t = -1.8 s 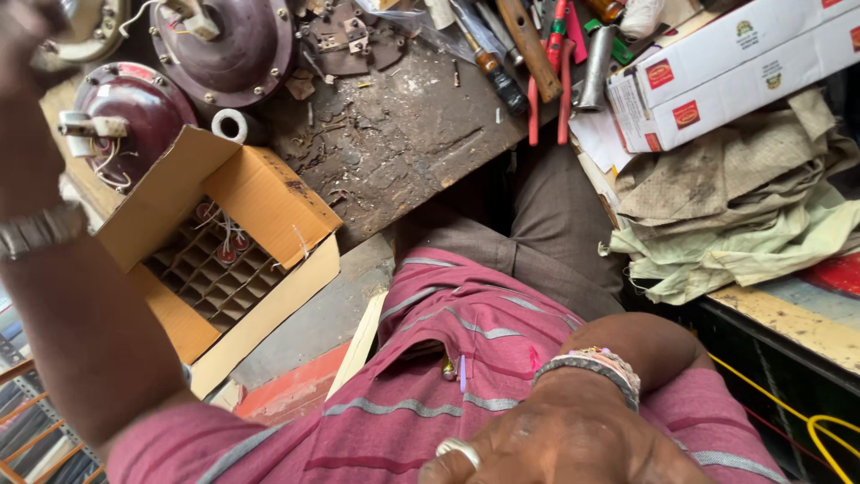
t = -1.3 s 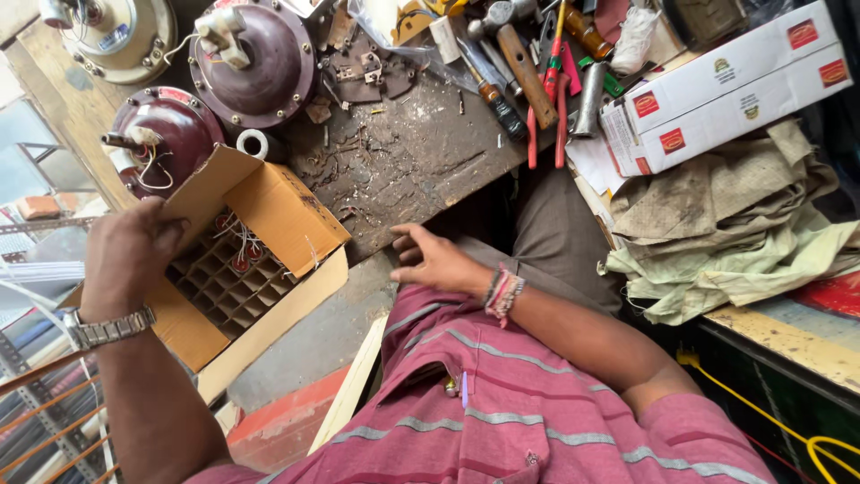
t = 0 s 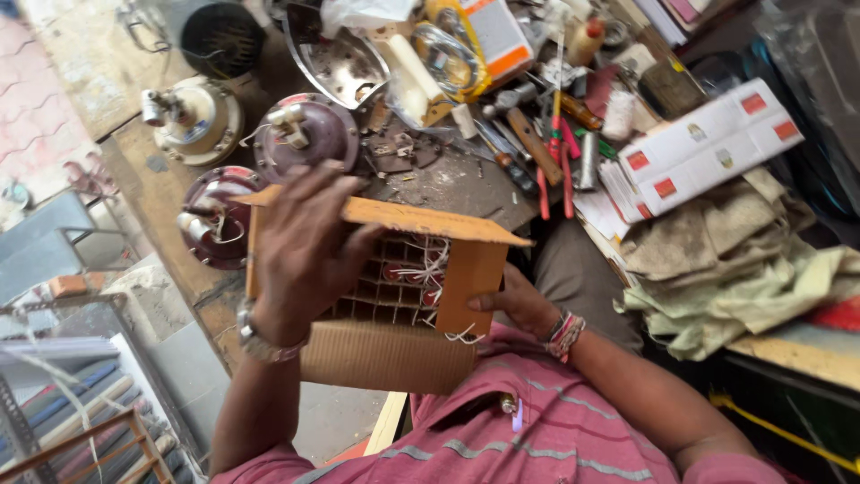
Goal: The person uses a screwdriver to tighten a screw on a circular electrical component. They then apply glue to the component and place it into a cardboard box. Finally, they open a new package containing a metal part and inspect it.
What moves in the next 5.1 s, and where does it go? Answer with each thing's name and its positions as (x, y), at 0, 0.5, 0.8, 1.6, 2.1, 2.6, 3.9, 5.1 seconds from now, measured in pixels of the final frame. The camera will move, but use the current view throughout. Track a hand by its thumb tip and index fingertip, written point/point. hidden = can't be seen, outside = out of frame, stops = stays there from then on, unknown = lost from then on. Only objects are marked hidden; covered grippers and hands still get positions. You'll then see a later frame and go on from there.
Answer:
brown cardboard box with dividers: (383, 285) (807, 222) (812, 254) (776, 251) stops
small tape roll: (304, 212) (304, 212) (304, 212) (304, 212) (304, 207) (339, 216) hidden (655, 113)
left hand: (380, 227)/(348, 184) (320, 258)/(278, 228) (405, 223)/(375, 196) (413, 225)/(409, 209) (324, 210)/(287, 189) (364, 221)/(341, 215) (469, 256)/(458, 237) (365, 141)/(354, 153)
right hand: (475, 307)/(459, 269) (723, 287)/(697, 265) (778, 288)/(715, 246) (632, 306)/(680, 273) (550, 267)/(559, 243) (534, 275)/(535, 256) (618, 110)/(627, 95) (454, 211)/(455, 208)

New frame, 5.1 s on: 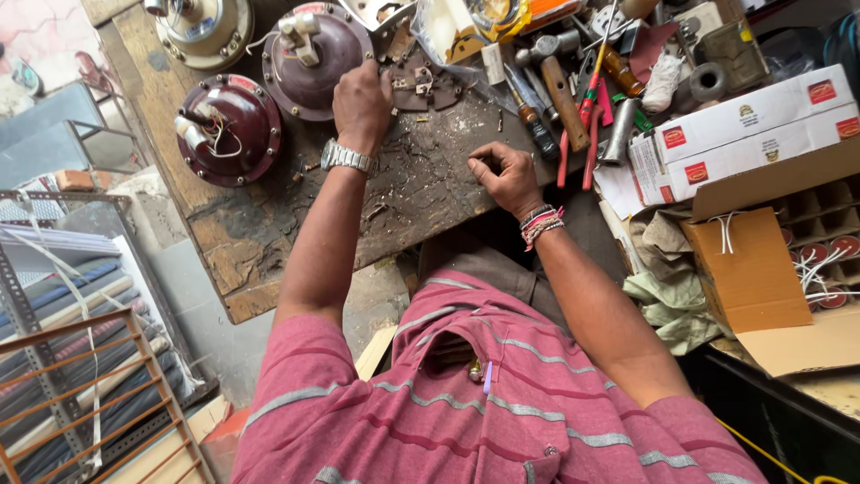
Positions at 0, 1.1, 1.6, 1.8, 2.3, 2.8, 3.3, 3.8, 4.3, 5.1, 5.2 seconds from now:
small white block: (493, 63) (493, 63) (505, 51) (564, 33) hidden hidden hidden hidden hidden hidden hidden
orange and white Deepak carton: (558, 7) (558, 7) (558, 7) (558, 7) (558, 7) (558, 7) outside outside (471, 127) (440, 155) (442, 155)
left hand: (389, 71)/(375, 82) (489, 56)/(475, 71) (517, 48)/(500, 69) (588, 31)/(553, 44) (501, 39)/(499, 41) (475, 169)/(434, 141) (494, 178)/(458, 144) (492, 173)/(458, 139) (443, 138)/(412, 84) (461, 188)/(432, 109) (461, 188)/(434, 108)
right hand: (471, 162)/(473, 159) (475, 164)/(478, 162) (473, 170)/(476, 167) (475, 171)/(476, 165) (468, 174)/(470, 169) (507, 109)/(506, 111) (521, 40)/outside (576, 6)/outside (499, 183)/(497, 152) (477, 171)/(477, 145) (476, 173)/(481, 146)

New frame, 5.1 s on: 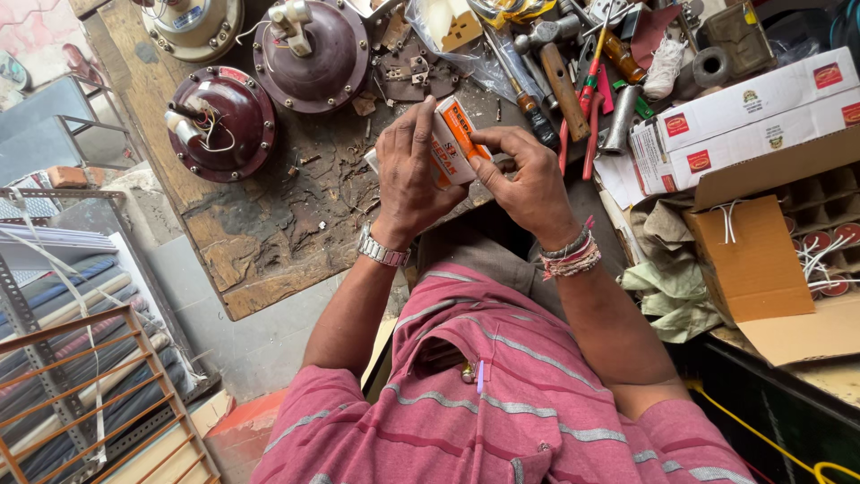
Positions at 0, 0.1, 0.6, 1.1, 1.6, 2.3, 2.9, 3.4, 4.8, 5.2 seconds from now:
orange and white Deepak carton: (437, 145) (439, 146) (459, 145) (479, 123) (457, 135) (424, 171) (437, 145) (422, 145) (413, 146) (390, 151)
left hand: (459, 179)/(428, 98) (459, 178)/(430, 97) (475, 175)/(438, 96) (469, 181)/(363, 81) (482, 172)/(435, 99) (474, 206)/(462, 133) (457, 181)/(431, 100) (459, 177)/(441, 103) (459, 169)/(457, 107) (436, 174)/(433, 99)
right hand: (475, 161)/(474, 134) (474, 163)/(479, 135) (515, 134)/(508, 115) (537, 127)/(515, 120) (514, 140)/(513, 121) (482, 175)/(473, 117) (498, 139)/(503, 125) (466, 155)/(476, 138) (468, 160)/(481, 146) (490, 145)/(498, 141)

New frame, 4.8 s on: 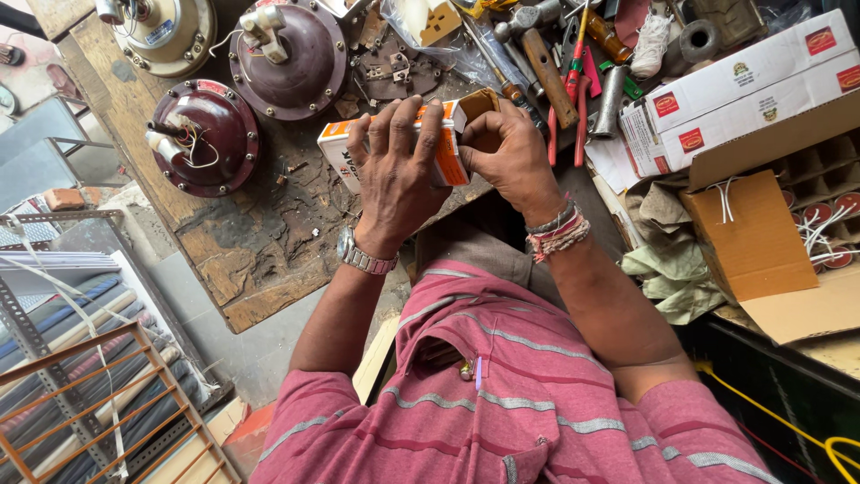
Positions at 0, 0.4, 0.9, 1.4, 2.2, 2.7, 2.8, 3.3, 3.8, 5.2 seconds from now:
orange and white Deepak carton: (396, 145) (371, 153) (373, 156) (340, 134) (406, 132) (428, 151) (421, 153) (592, 19) (572, 19) (572, 19)
flat heating element with orange label: hidden (460, 138) (462, 130) (501, 130) (490, 128) (482, 127) (482, 127) (482, 127) (482, 127) (456, 165)
clear plastic sleeve: hidden (460, 138) (462, 130) (501, 130) (490, 128) (482, 127) (482, 127) (482, 127) (482, 127) (456, 165)
left hand: (446, 164)/(437, 102) (423, 171)/(413, 96) (421, 179)/(403, 87) (370, 169)/(293, 97) (450, 145)/(371, 92) (442, 170)/(438, 118) (448, 177)/(452, 122) (392, 166)/(331, 127) (356, 96)/(349, 80) (369, 66)/(346, 48)
right hand: (454, 154)/(467, 139) (475, 138)/(483, 132) (473, 131)/(480, 110) (534, 111)/(536, 99) (443, 147)/(440, 117) (437, 177)/(449, 149) (442, 181)/(459, 161) (635, 28)/(631, 25) (542, 140)/(539, 127) (474, 196)/(456, 131)

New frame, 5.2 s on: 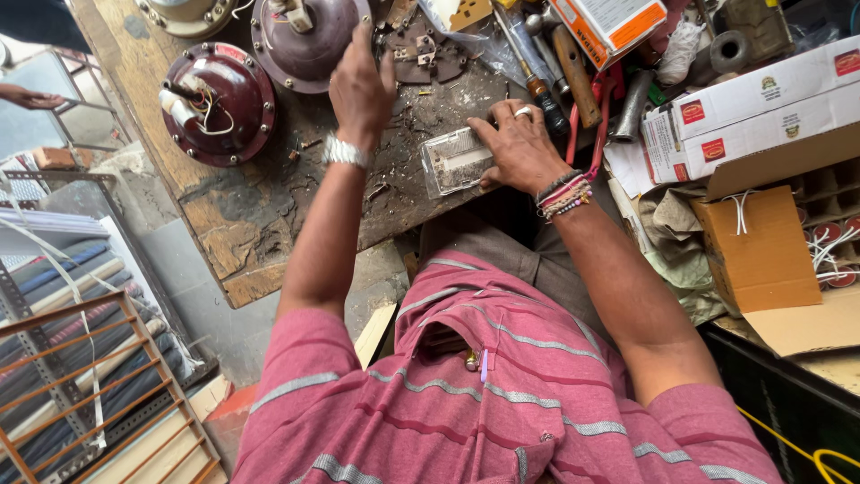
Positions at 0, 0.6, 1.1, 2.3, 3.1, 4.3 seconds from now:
flat heating element with orange label: (470, 156) (466, 128) (472, 79) (467, 83) (483, 84) (472, 93)
clear plastic sleeve: (470, 156) (466, 128) (472, 79) (467, 83) (483, 84) (472, 93)
left hand: (389, 48)/(367, 26) (443, 131)/(439, 109) (420, 83)/(425, 69) (415, 97)/(413, 77) (405, 102)/(415, 82) (405, 96)/(401, 64)
right hand: (483, 190)/(471, 122) (479, 117)/(487, 95) (545, 69)/(543, 63) (539, 77)/(538, 78) (546, 77)/(547, 54) (536, 87)/(537, 78)

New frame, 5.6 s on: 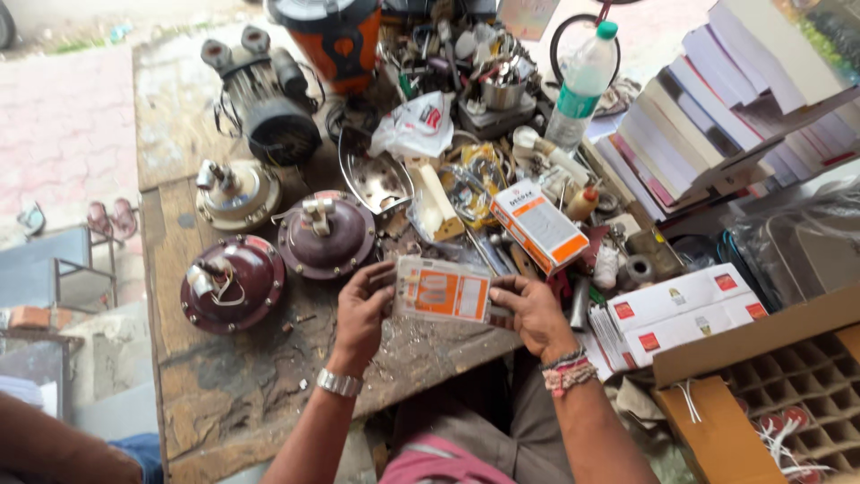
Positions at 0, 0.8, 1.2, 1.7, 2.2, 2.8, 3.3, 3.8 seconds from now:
flat heating element with orange label: (445, 292) (441, 292) (440, 295) (441, 292) (443, 290) (453, 286) (455, 287) (472, 284)
clear plastic sleeve: (445, 292) (441, 292) (440, 295) (441, 292) (443, 290) (446, 284) (425, 284) (314, 336)
left hand: (392, 286)/(392, 264) (390, 286)/(389, 263) (393, 290)/(391, 267) (393, 286)/(391, 263) (395, 287)/(393, 261) (403, 280)/(389, 248) (386, 272)/(391, 261) (270, 330)/(268, 317)
right hand: (496, 291)/(494, 286) (492, 293)/(490, 285) (489, 292)/(488, 285) (490, 290)/(489, 283) (492, 295)/(492, 284) (492, 290)/(490, 285) (498, 286)/(493, 286) (513, 283)/(507, 281)

